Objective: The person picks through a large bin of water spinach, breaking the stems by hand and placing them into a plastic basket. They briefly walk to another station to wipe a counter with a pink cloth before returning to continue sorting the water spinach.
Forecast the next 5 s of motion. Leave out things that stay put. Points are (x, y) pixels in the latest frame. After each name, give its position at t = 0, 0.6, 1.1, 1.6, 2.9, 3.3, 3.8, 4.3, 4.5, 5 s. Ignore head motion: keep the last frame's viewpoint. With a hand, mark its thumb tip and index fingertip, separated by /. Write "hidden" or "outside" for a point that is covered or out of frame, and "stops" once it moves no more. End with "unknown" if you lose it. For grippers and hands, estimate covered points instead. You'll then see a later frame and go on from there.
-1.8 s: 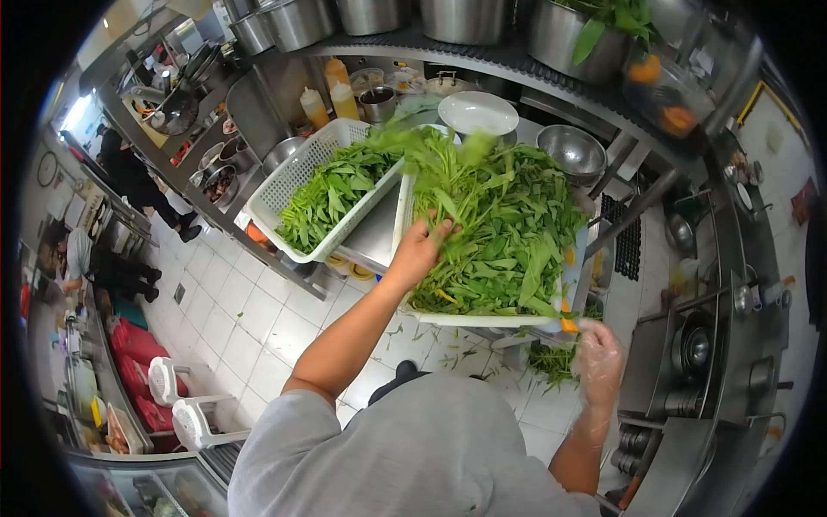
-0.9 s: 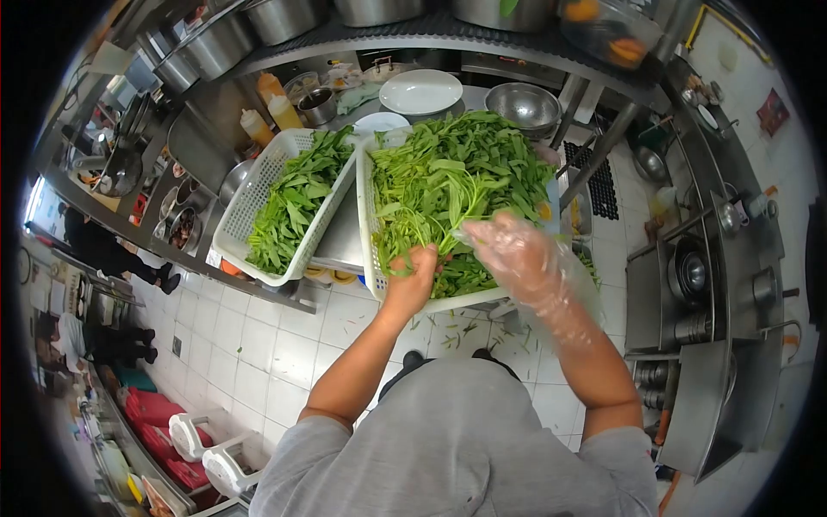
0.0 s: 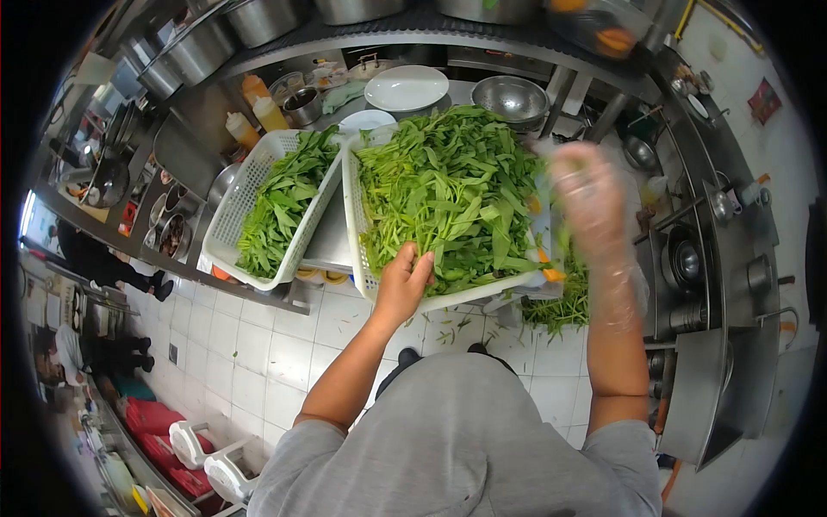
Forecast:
bunch of water spinach stalks: (437, 233) (429, 235) (410, 217) (415, 224) (385, 237) (389, 243) (438, 259) (588, 232) (593, 250) hidden
large bunch of water spinach tips: (566, 213) (574, 184) (580, 162) hidden (554, 294) (522, 325) (594, 314) (643, 304) (665, 323) (626, 317)
left hand: (424, 253)/(426, 259) (426, 259)/(429, 262) (404, 241)/(416, 236) (404, 243)/(413, 250) (388, 244)/(389, 246) (393, 264)/(393, 256) (443, 284)/(448, 280) (601, 266)/(602, 261) (578, 242)/(576, 218) (422, 232)/(411, 231)
right hand: (555, 157)/(555, 150) (459, 244)/(461, 241) (620, 130)/(606, 131) (480, 272)/(483, 263) (562, 239)/(552, 245) (488, 284)/(487, 281) (495, 273)/(493, 264) (692, 270)/(683, 274) (710, 298)/(701, 296) (670, 263)/(659, 268)

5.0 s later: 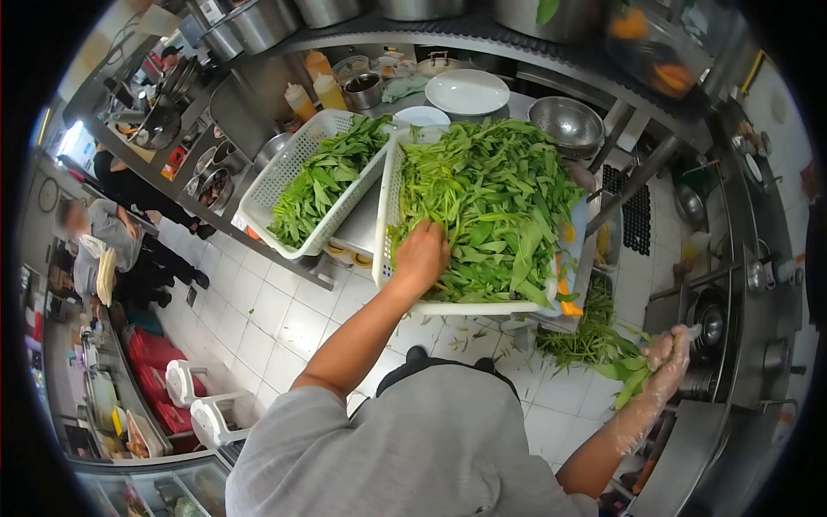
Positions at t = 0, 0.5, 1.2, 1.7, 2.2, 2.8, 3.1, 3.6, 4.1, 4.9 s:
large bunch of water spinach tips: (628, 371) (569, 354) (527, 308) (493, 272) (501, 292) (546, 324) (567, 307) (594, 283) (591, 266) (638, 295)
water spinach stalk: hidden (406, 185) (441, 219) (431, 250) (466, 245) (449, 226) (436, 254) (551, 277) (548, 257) (536, 259)
left hand: (448, 237)/(438, 234) (393, 217)/(394, 212) (417, 238)/(425, 248) (406, 247)/(405, 255) (470, 248)/(471, 242) (445, 258)/(448, 249) (447, 284)/(453, 274) (542, 333)/(549, 324) (538, 320)/(541, 304) (513, 264)/(508, 258)
right hand: (686, 327)/(674, 328) (616, 296)/(604, 305) (477, 247)/(476, 238) (520, 198)/(511, 202) (534, 215)/(521, 218) (538, 255)/(541, 244) (484, 281)/(477, 269) (615, 213)/(604, 220) (598, 191)/(589, 197) (686, 240)/(678, 230)

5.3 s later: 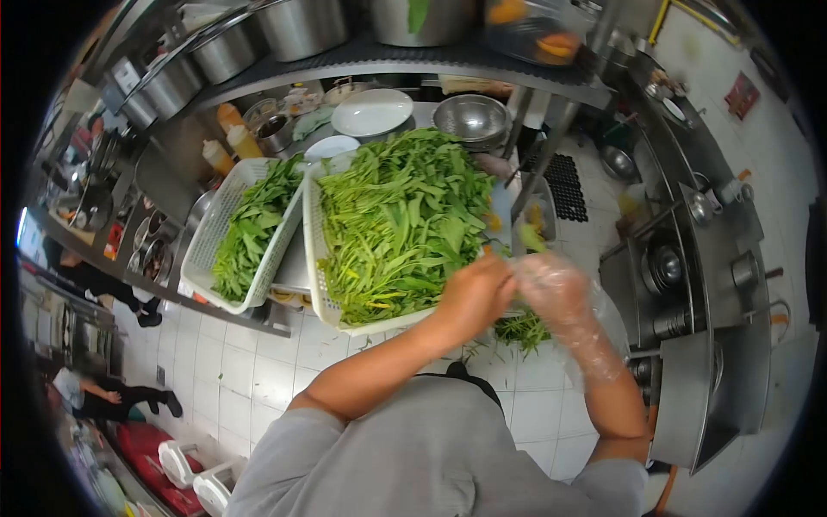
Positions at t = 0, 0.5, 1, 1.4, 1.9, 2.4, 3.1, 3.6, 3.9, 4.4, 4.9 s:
large bunch of water spinach tips: (603, 306) (629, 336) (547, 314) (480, 334) (509, 278) (534, 225) (546, 273) (639, 334) (595, 325) (549, 335) (515, 344)
water spinach stalk: hidden hidden (393, 233) (397, 227) (388, 270) (405, 241) (515, 297) hidden hidden hidden hidden
thick water spinach stalk: hidden hidden hidden hidden hidden hidden hidden hidden hidden (384, 219) (359, 183)
left hand: (512, 278)/(511, 273) (454, 262)/(456, 248) (371, 270)/(362, 267) (366, 261)/(364, 257) (382, 283)/(382, 281) (361, 269)/(370, 278) (499, 287)/(500, 284) (396, 254)/(396, 246) (364, 242)/(361, 228) (355, 236)/(350, 250) (341, 220)/(357, 222)
right hand: (525, 274)/(521, 263) (663, 298)/(658, 297) (584, 261)/(576, 264) (457, 267)/(459, 261) (405, 274)/(403, 268) (556, 141)/(556, 143) (576, 224)/(574, 214) (690, 296)/(681, 296) (638, 267)/(626, 274) (574, 268)/(565, 281) (532, 273)/(531, 282)

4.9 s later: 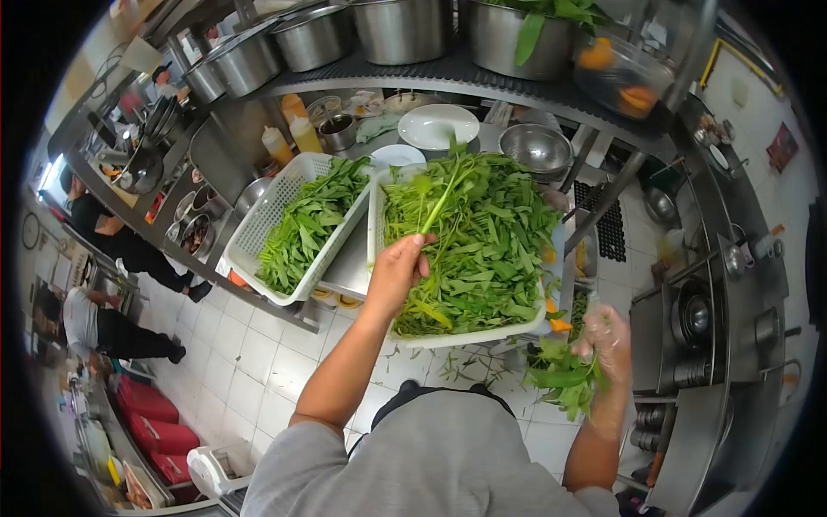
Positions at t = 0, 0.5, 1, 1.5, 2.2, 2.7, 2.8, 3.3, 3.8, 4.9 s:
large bunch of water spinach tips: (566, 375) (574, 271) (553, 288) (573, 305) (598, 302) (603, 345) (599, 344) (667, 346) (583, 322) (302, 236)
thick water spinach stalk: (442, 200) (486, 259) (437, 256) (418, 279) (511, 250) (555, 242) (569, 250) (648, 270) hidden hidden
left hand: (420, 233)/(433, 238) (450, 277)/(459, 280) (391, 268)/(418, 275) (430, 264)/(435, 255) (505, 258)/(504, 253) (553, 254)/(542, 271) (569, 265)/(564, 276) (645, 295)/(625, 285) (427, 316)/(435, 310) (278, 359)/(277, 353)
right hand: (592, 311)/(588, 319) (518, 272)/(512, 256) (583, 209)/(569, 213) (616, 252)/(607, 250) (653, 261)/(648, 259) (619, 287)/(622, 272) (609, 291)/(610, 278) (706, 328)/(700, 319) (591, 243)/(594, 261) (276, 136)/(294, 136)

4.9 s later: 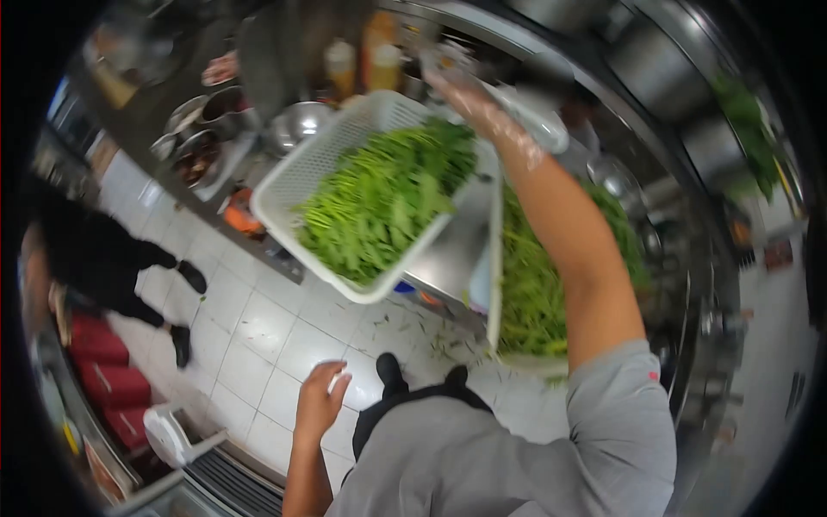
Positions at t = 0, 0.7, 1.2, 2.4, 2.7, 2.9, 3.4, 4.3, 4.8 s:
water spinach stalk with yellow leaf: hidden (562, 281) (623, 287) (667, 360) hidden hidden hidden hidden hidden
small bunch of water spinach tips: hidden hidden hidden (678, 404) (649, 406) (656, 389) (664, 392) (676, 397) (653, 401)
broad-leafed water spinach stalk: hidden hidden hidden hidden hidden (615, 247) (611, 268) hidden hidden
left hand: (347, 375)/(343, 364) (557, 311)/(544, 310) (604, 316)/(599, 313) (652, 337)/(655, 327) (531, 266)/(533, 258) (599, 260)/(588, 250) (590, 306)/(579, 302) (668, 365)/(672, 348) (553, 302)/(531, 305)
right hand: (426, 69)/(429, 75) (650, 339)/(639, 324) (642, 371)/(638, 359) (702, 406)/(698, 402) (682, 394)/(676, 389) (688, 375)/(683, 366) (645, 365)/(641, 360) (702, 387)/(697, 381) (686, 386)/(680, 384)

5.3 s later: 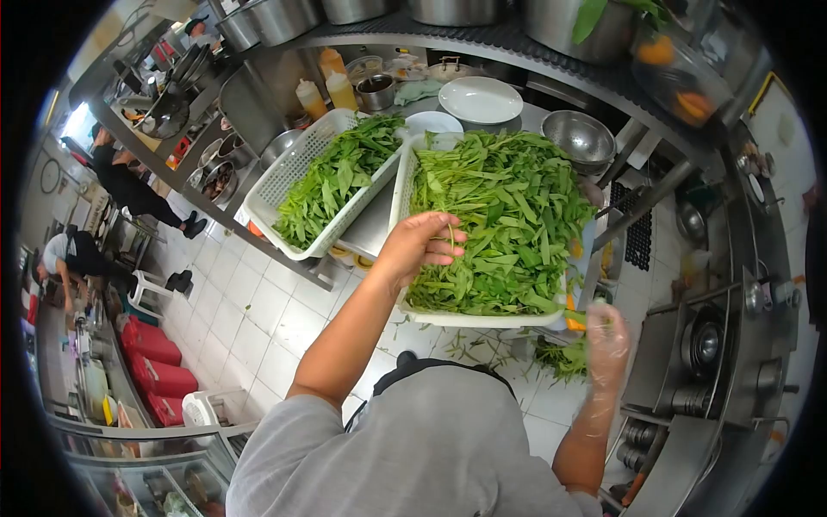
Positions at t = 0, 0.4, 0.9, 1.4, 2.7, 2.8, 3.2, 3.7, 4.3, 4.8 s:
small bunch of water spinach tips: (571, 352) (589, 354) (611, 358) (593, 365) (683, 384) (678, 402) (652, 360) (626, 360) (578, 359) hidden
thin water spinach stalk: (451, 235) (485, 296) hidden hidden hidden hidden hidden hidden hidden hidden
leafy water spinach sprig: hidden hidden hidden (459, 122) (609, 328) hidden hidden hidden hidden hidden
bunch of long water spinach stalks: hidden hidden hidden hidden hidden hidden (475, 195) (475, 110) (507, 220) (497, 255)
left hand: (442, 211)/(453, 219) (518, 274)/(531, 286) (462, 208)/(460, 192) (442, 151)/(445, 159) (603, 308)/(611, 290) (534, 259)/(546, 243) (458, 217)/(456, 204) (415, 133)/(416, 140) (460, 241)/(450, 242) (468, 268)/(460, 266)
right hand: (591, 311)/(593, 304) (520, 312)/(520, 294) (663, 336)/(650, 337) (636, 341)/(625, 340) (716, 371)/(717, 360) (708, 394)/(709, 381) (685, 339)/(679, 332) (659, 334)/(653, 329) (591, 305)/(590, 297) (531, 249)/(521, 229)

